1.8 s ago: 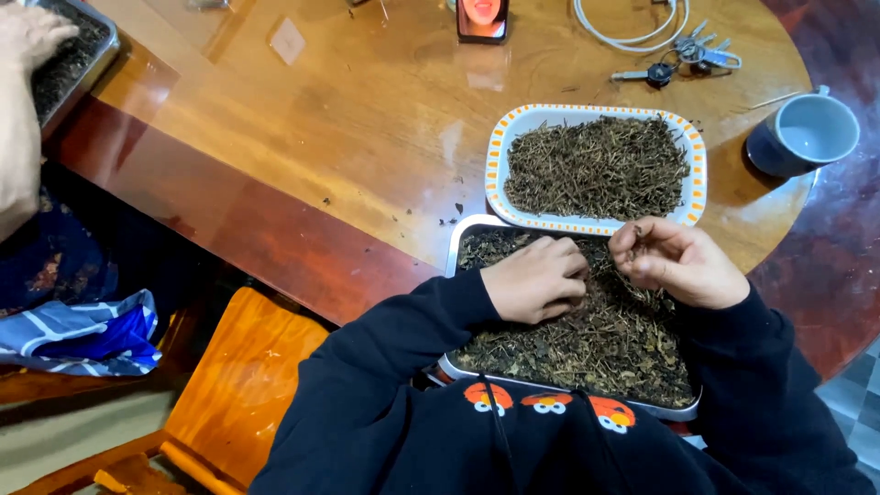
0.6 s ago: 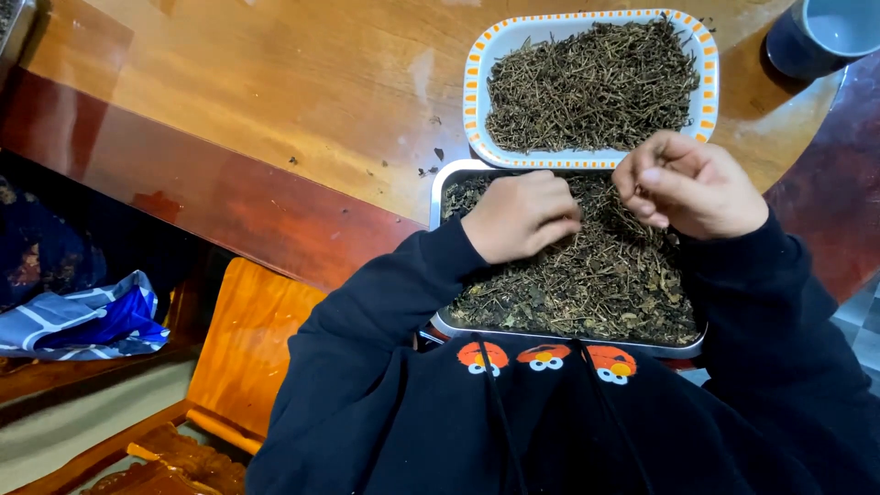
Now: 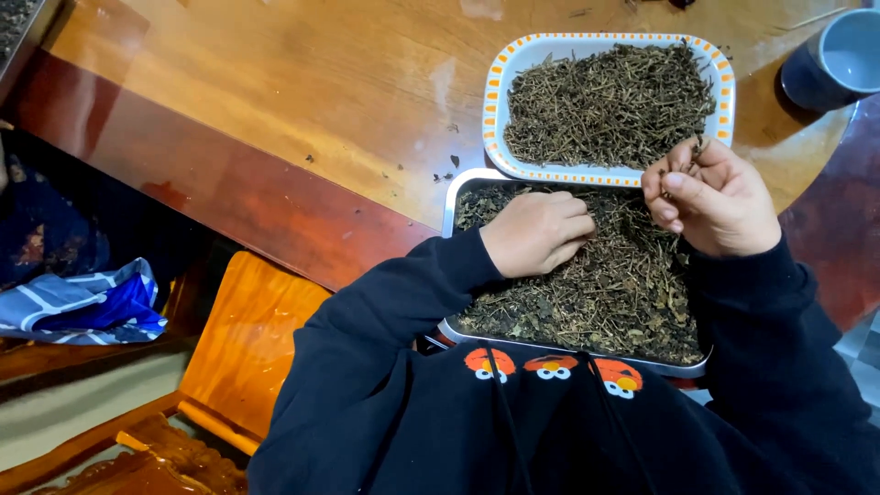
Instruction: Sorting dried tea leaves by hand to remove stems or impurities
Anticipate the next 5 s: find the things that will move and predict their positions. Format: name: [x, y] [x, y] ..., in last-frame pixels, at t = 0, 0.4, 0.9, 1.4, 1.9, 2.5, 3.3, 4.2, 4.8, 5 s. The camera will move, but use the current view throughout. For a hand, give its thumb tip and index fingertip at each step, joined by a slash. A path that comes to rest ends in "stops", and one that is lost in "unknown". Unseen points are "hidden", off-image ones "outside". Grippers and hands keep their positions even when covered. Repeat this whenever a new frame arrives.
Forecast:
small bunch of dried tea stems: [686, 168] [642, 213] [640, 222] [637, 230] [649, 221] [670, 174] [642, 226] [645, 238] [673, 181] [678, 177]
left hand: [579, 244]/[579, 235] [582, 235]/[585, 229] [565, 214]/[579, 212] [587, 267]/[571, 248] [573, 250]/[573, 247] [572, 197]/[571, 200] [571, 262]/[570, 257] [580, 243]/[585, 241] [569, 207]/[568, 209] [573, 212]/[580, 214]
right hand: [667, 184]/[678, 177] [632, 223]/[631, 217] [599, 258]/[593, 242] [610, 251]/[615, 251] [620, 247]/[629, 246] [657, 192]/[644, 191] [615, 242]/[609, 238] [614, 257]/[619, 256] [656, 197]/[652, 200] [662, 193]/[663, 201]

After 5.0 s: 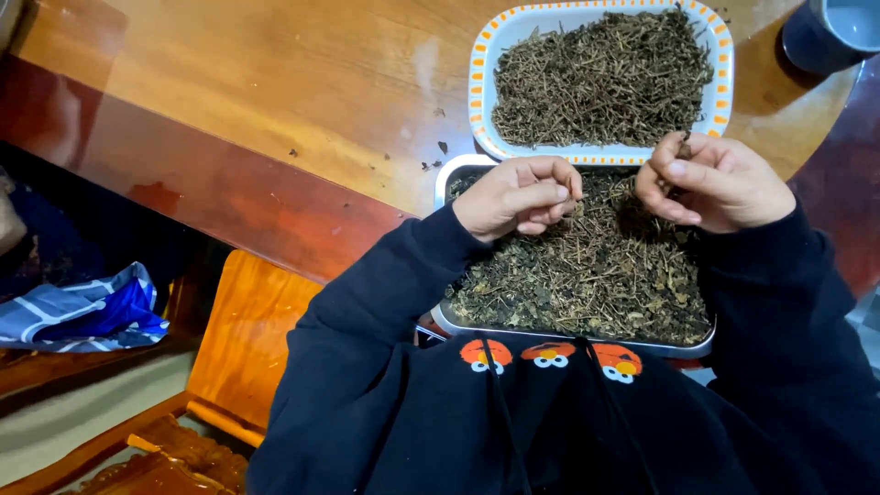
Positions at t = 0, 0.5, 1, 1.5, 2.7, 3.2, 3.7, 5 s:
small bunch of dried tea stems: [681, 151] [692, 142] [657, 189] hidden [645, 192] [652, 183] [671, 156] [656, 177]
left hand: [571, 195]/[578, 196] [573, 194]/[574, 204] [578, 235]/[575, 225] [566, 226]/[565, 223] [576, 235]/[577, 232] [571, 237]/[572, 233] [582, 222]/[572, 228] [575, 237]/[581, 220]
right hand: [664, 170]/[665, 178] [680, 164]/[658, 163] [633, 216]/[622, 212] [611, 237]/[601, 221] [622, 217]/[624, 216] [627, 199]/[630, 202] [656, 173]/[652, 179] [637, 201]/[622, 202]

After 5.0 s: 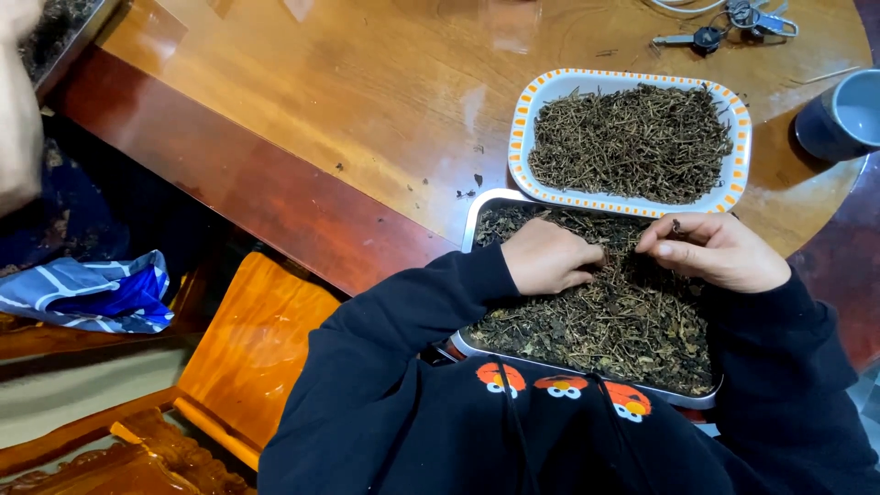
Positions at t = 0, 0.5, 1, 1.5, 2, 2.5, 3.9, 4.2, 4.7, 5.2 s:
small bunch of dried tea stems: [674, 231] [673, 228] [672, 229] hidden hidden hidden [672, 228] [688, 213] [709, 203] [718, 195]
pinch of thin tea stems: hidden hidden hidden hidden hidden hidden [606, 244] [587, 239] [588, 235] [589, 231]
left hand: [593, 278]/[599, 263] [588, 277]/[590, 265] [589, 275]/[590, 267] [588, 259]/[591, 257] [597, 253]/[597, 252] [603, 250]/[603, 253] [607, 257]/[621, 261] [606, 266]/[614, 255] [609, 247]/[614, 259] [599, 245]/[617, 245]
right hand: [655, 250]/[640, 251] [653, 250]/[641, 248] [652, 250]/[639, 249] [640, 263]/[627, 280] [636, 281]/[633, 277] [627, 286]/[619, 281] [654, 243]/[654, 245] [678, 229]/[675, 229] [699, 218]/[694, 213] [702, 217]/[695, 198]

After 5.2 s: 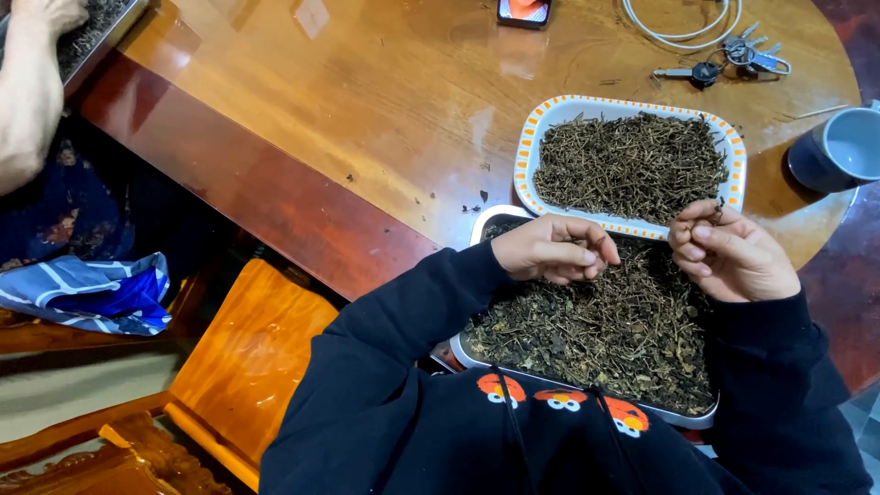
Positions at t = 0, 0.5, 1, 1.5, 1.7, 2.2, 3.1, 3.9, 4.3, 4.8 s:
small bunch of dried tea stems: [712, 219] [723, 221] [736, 223] [724, 229] [719, 238] [664, 261] [680, 249] [713, 238] [721, 241] [750, 233]
left hand: [598, 261]/[616, 262] [611, 273]/[604, 291] [602, 312]/[608, 297] [598, 291]/[596, 283] [598, 290]/[589, 286] [602, 284]/[598, 278] [590, 280]/[592, 275] [592, 304]/[596, 295] [588, 304]/[590, 300] [602, 273]/[601, 276]
right hand: [697, 239]/[690, 220] [667, 262]/[658, 264] [720, 224]/[702, 237] [721, 224]/[712, 243] [692, 244]/[679, 248] [632, 278]/[621, 261] [643, 254]/[637, 259] [691, 239]/[676, 234] [709, 227]/[694, 238] [745, 211]/[730, 222]

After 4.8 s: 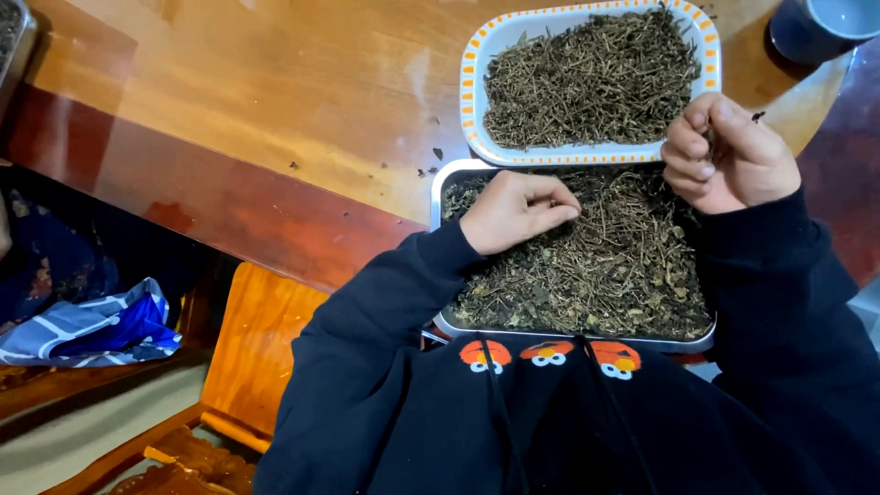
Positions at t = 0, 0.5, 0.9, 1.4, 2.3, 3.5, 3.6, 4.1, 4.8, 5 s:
small bunch of dried tea stems: [726, 135] [650, 176] [649, 175] [647, 175] hidden hidden hidden hidden hidden hidden
left hand: [574, 211]/[575, 214] [549, 172]/[545, 188] [545, 166]/[534, 185] [548, 176]/[552, 187] [558, 181]/[541, 206] [543, 93]/[590, 72] [523, 115]/[584, 71] [568, 253]/[571, 231] [568, 238]/[564, 228] [571, 239]/[556, 228]
right hand: [718, 111]/[702, 126] [627, 185]/[615, 184] [587, 222]/[584, 206] [616, 187]/[615, 194] [599, 121]/[586, 82] [597, 247]/[576, 222] [591, 264]/[566, 237] [591, 253]/[588, 244] [596, 255]/[597, 253] [596, 255]/[602, 250]

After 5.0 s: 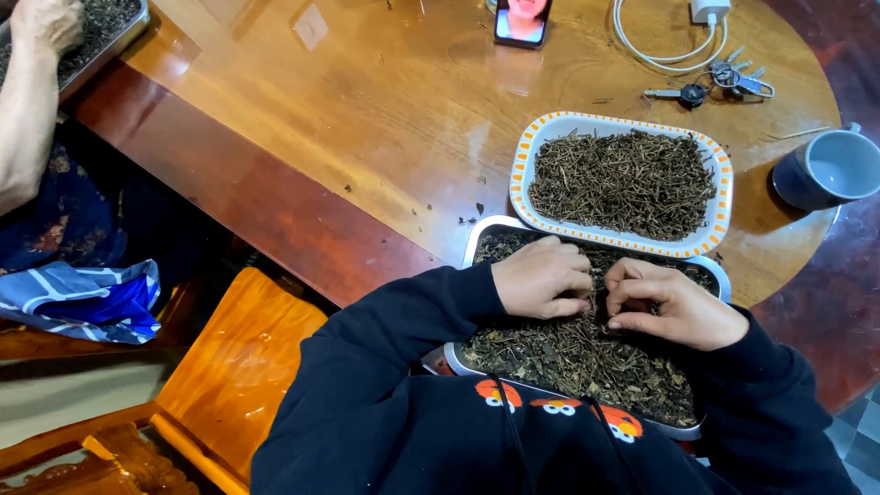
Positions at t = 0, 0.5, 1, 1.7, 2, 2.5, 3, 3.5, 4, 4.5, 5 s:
small bunch of dried tea stems: hidden hidden [661, 276] [641, 265] [633, 281] [633, 279] [634, 277] [634, 274] [647, 275] stops
left hand: [586, 308]/[573, 295] [574, 336]/[589, 318] [589, 280]/[591, 282] [589, 277]/[591, 278] [587, 294]/[589, 290] [588, 310]/[582, 305] [583, 290]/[593, 289] [580, 273]/[590, 273] [578, 302]/[575, 295] [585, 292]/[586, 289] [579, 273]/[582, 279]
right hand: [609, 325]/[615, 322] [632, 311]/[622, 310] [659, 261]/[647, 262] [631, 276]/[626, 270] [620, 288]/[613, 288] [601, 308]/[598, 308] [609, 313]/[596, 305] [645, 267]/[619, 267] [632, 287]/[632, 282] [652, 271]/[631, 259] [646, 280]/[638, 276]

